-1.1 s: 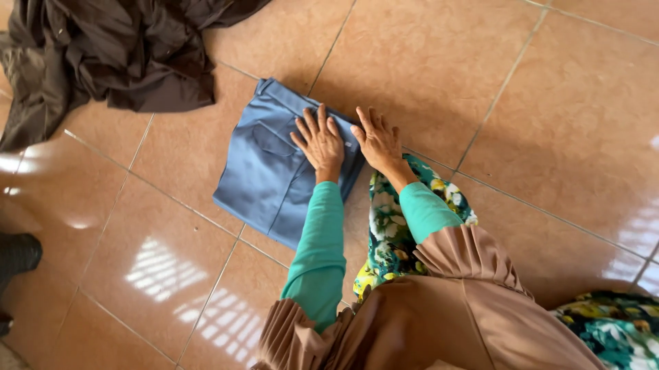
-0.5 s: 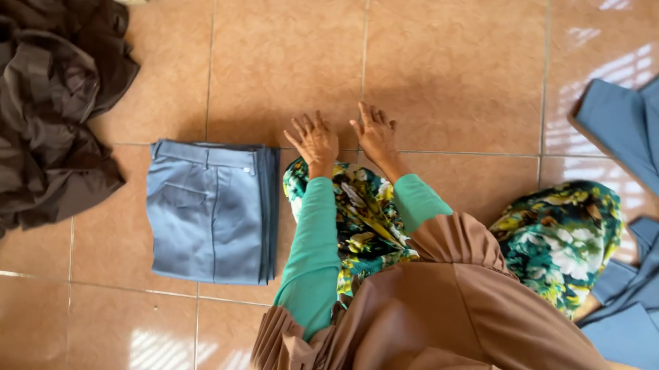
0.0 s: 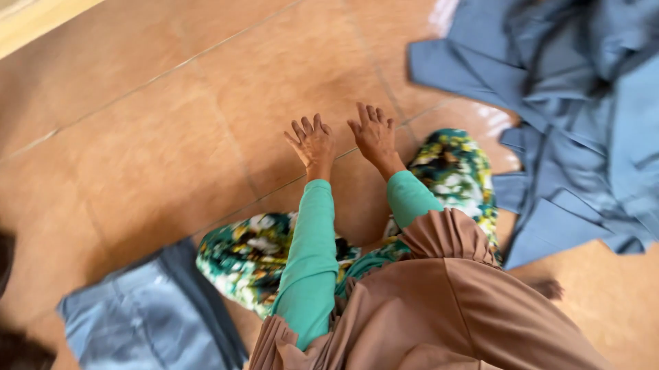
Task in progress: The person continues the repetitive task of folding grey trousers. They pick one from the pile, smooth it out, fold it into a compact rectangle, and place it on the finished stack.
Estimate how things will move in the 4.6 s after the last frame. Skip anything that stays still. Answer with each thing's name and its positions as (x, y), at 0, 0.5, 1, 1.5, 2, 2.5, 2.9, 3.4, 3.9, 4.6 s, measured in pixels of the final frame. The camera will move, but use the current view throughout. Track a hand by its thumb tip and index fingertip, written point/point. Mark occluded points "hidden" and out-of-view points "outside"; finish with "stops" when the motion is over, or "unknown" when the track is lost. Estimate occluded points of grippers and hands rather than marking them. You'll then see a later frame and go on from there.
blue-grey trousers: (623, 103) (623, 103) outside (576, 117) (547, 102) (499, 106) (508, 96) (498, 85) (475, 86) (478, 83)
left hand: (323, 126)/(316, 117) (468, 110)/(467, 97) (542, 158)/(520, 134) (388, 48)/(375, 40) (389, 102)/(391, 94) (346, 96)/(350, 97) (359, 95)/(350, 99) (335, 78)/(327, 90) (288, 88)/(278, 93) (291, 98)/(287, 110)
right hand: (348, 121)/(358, 104) (495, 103)/(523, 82) (570, 98)/(587, 97) (505, 47)/(512, 20) (497, 96)/(499, 88) (496, 12)/(487, 7) (422, 111)/(425, 72) outside (345, 8)/(341, 3) (428, 79)/(416, 71)

